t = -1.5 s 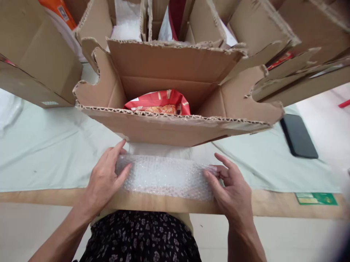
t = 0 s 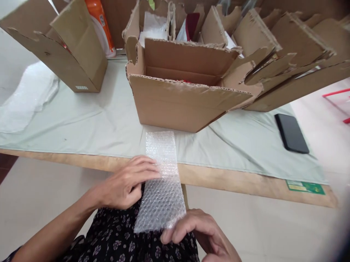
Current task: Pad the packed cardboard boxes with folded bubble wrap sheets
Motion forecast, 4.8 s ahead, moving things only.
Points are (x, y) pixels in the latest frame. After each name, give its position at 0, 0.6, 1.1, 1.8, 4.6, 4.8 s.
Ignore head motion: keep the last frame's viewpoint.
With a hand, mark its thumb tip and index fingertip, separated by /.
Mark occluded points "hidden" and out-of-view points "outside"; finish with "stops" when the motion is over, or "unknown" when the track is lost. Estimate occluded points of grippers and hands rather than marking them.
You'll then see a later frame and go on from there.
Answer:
clear bubble wrap sheet: (162, 180) (160, 159) (156, 159) (153, 156) (85, 58) (85, 58)
left hand: (137, 183)/(164, 179) (148, 176)/(151, 159) (148, 184)/(152, 168) (139, 164)/(138, 154) unknown
right hand: outside/(172, 243) (190, 227)/(189, 180) (172, 181)/(160, 175) (159, 173)/(155, 167) (207, 67)/(231, 75) (307, 58)/(302, 69)

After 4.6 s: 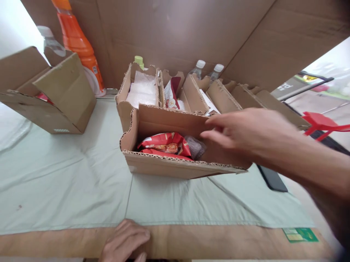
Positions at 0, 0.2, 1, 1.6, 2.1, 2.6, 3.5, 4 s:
cardboard box with red snack bags and black barcode: (178, 148) (178, 148) (182, 197) (49, 175) (67, 154) (60, 146) (65, 146) (61, 148)
right hand: (192, 130)/(212, 135) (274, 148)/(267, 144) (216, 236)/(219, 250) (107, 147)/(114, 120) (109, 167)/(114, 143) (106, 169)/(109, 146) (147, 106)/(144, 108) (121, 123)/(123, 126)

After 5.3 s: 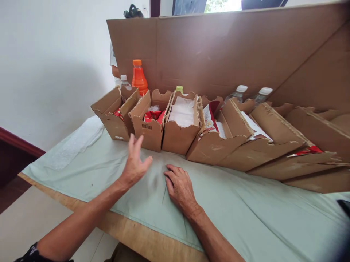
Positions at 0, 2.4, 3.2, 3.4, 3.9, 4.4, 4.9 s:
clear bubble wrap sheet: (67, 151) (68, 149) (110, 210) (155, 226) (220, 243) (203, 230) (215, 244)
cardboard box with snack bags and white label: (116, 114) hidden (216, 179) stops
left hand: (146, 153)/(140, 133) (70, 158)/(71, 156) (113, 199)/(109, 199) (167, 231)/(160, 231) (157, 213)/(159, 199) (149, 202)/(157, 185) (149, 200)/(152, 200)

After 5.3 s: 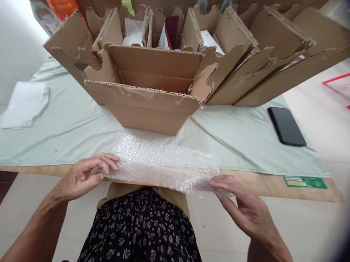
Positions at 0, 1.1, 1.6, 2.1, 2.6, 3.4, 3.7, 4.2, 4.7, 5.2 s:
clear bubble wrap sheet: (164, 166) (162, 167) (164, 157) (168, 158) (166, 168) (158, 169) (126, 168) (109, 175) (97, 148) (99, 155)
left hand: (106, 170)/(106, 178) (113, 150)/(111, 152) (117, 141)/(115, 133) (127, 187)/(136, 168) (112, 176)/(120, 175) (111, 151)/(108, 152) (96, 125)/(98, 124) (97, 184)/(109, 157) (105, 175)/(108, 169) (99, 178)/(99, 170)
right hand: (219, 191)/(210, 186) (215, 162)/(215, 163) (214, 144)/(215, 137) (209, 193)/(211, 171) (229, 191)/(222, 189) (207, 176)/(209, 174) (157, 199)/(152, 179) (125, 214)/(117, 196) (115, 163)/(111, 145) (117, 164)/(112, 162)

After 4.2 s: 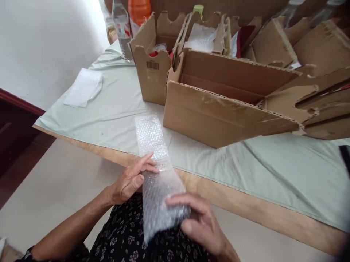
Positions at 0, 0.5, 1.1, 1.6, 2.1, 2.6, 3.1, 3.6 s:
clear bubble wrap sheet: (159, 175) (145, 144) (145, 151) (146, 151) (149, 149) (180, 169) (268, 97) (243, 102)
cardboard box with snack bags and white label: (230, 100) (230, 100) (230, 100) (230, 100) (230, 100) (230, 100) (232, 99) (232, 90)
left hand: (144, 179)/(155, 156) (145, 171)/(149, 166) (140, 172)/(142, 165) (139, 169)/(139, 157) (135, 158)/(132, 149) (169, 169)/(167, 161) (189, 107)/(202, 103) (173, 112)/(178, 68)
right hand: (179, 222)/(165, 198) (160, 163)/(157, 144) (160, 164)/(154, 160) (156, 162)/(150, 158) (158, 156)/(152, 148) (194, 182)/(185, 168) (274, 100)/(285, 107) (349, 86)/(323, 77)

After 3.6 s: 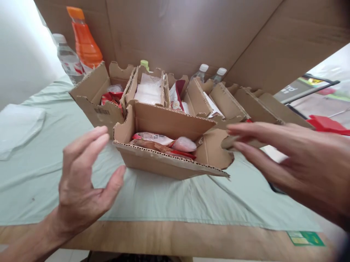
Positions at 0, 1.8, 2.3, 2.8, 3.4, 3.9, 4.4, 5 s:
cardboard box with red snack bags and black barcode: (107, 100) (107, 100) (107, 100) (107, 100) (107, 100) (107, 100) (110, 100) (100, 95)
cardboard box with snack bags and white label: (170, 146) (184, 233) (100, 191) (5, 146) (53, 95) (45, 88) stops
left hand: (121, 166)/(108, 136) outside/(110, 194) (18, 191)/(57, 157) outside (56, 132)/(57, 120) (64, 134)/(66, 129) (93, 112)/(91, 86) (81, 109)/(87, 103)

